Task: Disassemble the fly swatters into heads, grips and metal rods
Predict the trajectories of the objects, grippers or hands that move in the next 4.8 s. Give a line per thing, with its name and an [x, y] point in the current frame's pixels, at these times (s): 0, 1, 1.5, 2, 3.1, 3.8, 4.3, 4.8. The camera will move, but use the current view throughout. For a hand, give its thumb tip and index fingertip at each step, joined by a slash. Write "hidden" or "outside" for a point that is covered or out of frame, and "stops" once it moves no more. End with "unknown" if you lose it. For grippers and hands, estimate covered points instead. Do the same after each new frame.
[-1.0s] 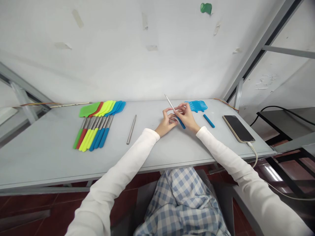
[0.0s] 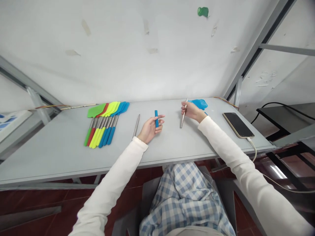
metal rod: [184, 114] [166, 122] [136, 120] stops
blue swatter grip: [157, 119] [193, 110] [200, 113] [203, 113] [207, 118] stops
blue swatter head: [125, 107] [125, 107] [125, 107] [125, 107] [173, 91] [192, 95] [192, 94] [186, 94]
metal rod: [115, 121] [115, 121] [115, 121] [115, 121] [165, 113] [186, 116] [185, 120] [182, 122]
blue swatter grip: [111, 136] [111, 136] [111, 136] [111, 136] [157, 136] [181, 134] [179, 148] [179, 148]
left hand: [160, 119]/[163, 119] [168, 121]/[168, 122] [136, 128]/[132, 123] [136, 124]/[135, 118] [165, 118]/[161, 113] [190, 105]/[189, 110] [189, 114]/[186, 119] [188, 102]/[185, 107]
right hand: [183, 103]/[187, 103] [189, 108]/[188, 108] [199, 113]/[199, 111] [202, 113]/[201, 111] [184, 108]/[179, 109] [191, 93]/[192, 104] [193, 90]/[193, 100] [186, 90]/[185, 99]

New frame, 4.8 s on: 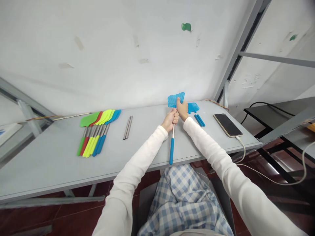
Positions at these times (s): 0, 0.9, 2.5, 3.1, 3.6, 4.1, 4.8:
blue swatter head: [176, 100] [193, 107] stops
metal rod: [174, 126] [159, 127] [168, 113] [171, 114] [159, 123] [158, 122] [149, 124]
blue swatter grip: [172, 151] [168, 154] hidden [164, 130] [150, 122] [164, 119] [189, 117]
left hand: [178, 107]/[176, 112] [154, 106]/[155, 111] unknown
right hand: [177, 95]/[176, 104] [197, 104]/[199, 107] [170, 104]/[169, 107] [174, 99]/[179, 104] [159, 119]/[160, 116] [163, 111]/[165, 114] [189, 117]/[189, 115]

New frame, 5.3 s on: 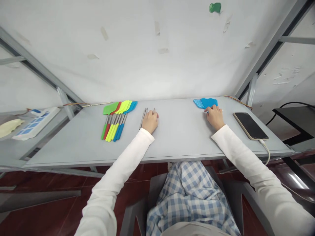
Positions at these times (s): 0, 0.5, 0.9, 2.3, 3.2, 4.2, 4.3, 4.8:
metal rod: [155, 113] [144, 119] stops
blue swatter head: [131, 106] [131, 106] [131, 106] [194, 92] [187, 93] [186, 95] [185, 95] [198, 87]
metal rod: [122, 119] hidden hidden [190, 114] [189, 115] [186, 118] [185, 118] [179, 118]
blue swatter grip: [117, 133] [117, 133] hidden [188, 133] [188, 134] [186, 139] [185, 139] [182, 141]
left hand: [155, 119]/[158, 118] [134, 119]/[132, 116] [128, 122]/[124, 120] [192, 107]/[194, 108] [188, 103]/[187, 110] [188, 102]/[188, 107] [187, 101]/[187, 106] [181, 104]/[181, 109]
right hand: [209, 113]/[205, 111] [206, 113]/[204, 112] [203, 112]/[202, 111] [193, 94]/[189, 104] [188, 94]/[192, 103] [186, 97]/[190, 101] [185, 99]/[189, 100] [204, 89]/[204, 92]

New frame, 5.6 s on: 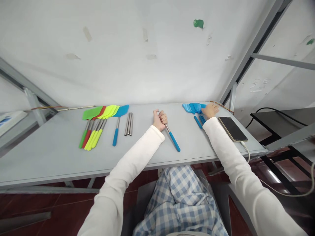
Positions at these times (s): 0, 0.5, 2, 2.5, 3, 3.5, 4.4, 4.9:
metal rod: [164, 123] [157, 118] [165, 105] [187, 113] [191, 113] [190, 116] [163, 113] [157, 113]
blue swatter grip: [175, 142] [174, 129] [175, 118] [176, 119] [171, 117] [165, 116] [170, 114] [184, 115]
left hand: [159, 110]/[159, 117] [145, 107]/[147, 111] [173, 112]/[172, 112] [180, 121]/[176, 119] [185, 120]/[181, 125] [167, 114]/[167, 117] [172, 120]/[172, 112] [160, 120]/[163, 119]
right hand: [204, 109]/[209, 105] [169, 125]/[170, 127] [174, 114]/[172, 116] [188, 104]/[188, 112] [187, 106]/[192, 113] [196, 99]/[201, 106] [170, 114]/[172, 114] [183, 116]/[182, 114]

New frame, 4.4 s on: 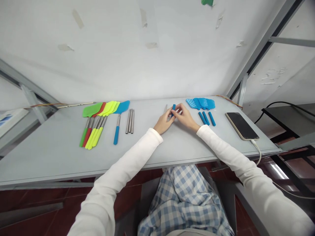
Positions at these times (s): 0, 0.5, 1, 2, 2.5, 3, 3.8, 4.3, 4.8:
metal rod: [165, 109] [160, 109] [134, 113] [133, 123] stops
blue swatter grip: [173, 110] [189, 111] [195, 113] [199, 116] [201, 118] stops
blue swatter head: [123, 106] [123, 106] [123, 106] [125, 106] [192, 92] [179, 99] stops
metal rod: [119, 121] [119, 121] [119, 121] [119, 118] [182, 117] [175, 116] [175, 121] [177, 119] [174, 121]
blue swatter grip: [116, 135] [116, 135] [116, 135] [154, 137] [173, 139] [172, 136] [170, 139] [174, 138] [170, 140]
left hand: [176, 117]/[176, 107] [162, 116]/[165, 115] [141, 119]/[139, 114] [122, 121]/[120, 121] [184, 120]/[181, 115] [177, 109]/[177, 111] [179, 112]/[176, 114] [180, 110]/[178, 113] [177, 110]/[179, 111]
right hand: [173, 110]/[175, 110] [187, 112]/[185, 109] [195, 114]/[192, 112] [192, 112]/[190, 112] [188, 99]/[179, 106] [176, 102]/[179, 110] [179, 103]/[180, 109] [180, 99]/[185, 107] [180, 102]/[182, 110]

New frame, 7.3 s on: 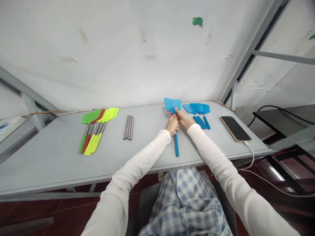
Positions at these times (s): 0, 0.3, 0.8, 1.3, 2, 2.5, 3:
blue swatter head: [172, 105] [193, 98] [192, 101] [196, 107] stops
metal rod: [175, 125] [177, 135] [166, 123] [167, 121] [181, 102] [178, 104] [180, 107]
blue swatter grip: [176, 146] [176, 162] [172, 145] [170, 144] [177, 120] [174, 117] hidden
left hand: [176, 113]/[177, 118] [179, 120]/[179, 126] [164, 112]/[164, 121] [167, 114]/[168, 114] [180, 115]/[181, 118] [177, 115]/[178, 119] unknown
right hand: [172, 106]/[170, 110] [190, 101]/[186, 102] [192, 101]/[197, 98] [178, 105]/[176, 106] [183, 86]/[182, 94] [179, 92]/[176, 99] [176, 101]/[182, 105]

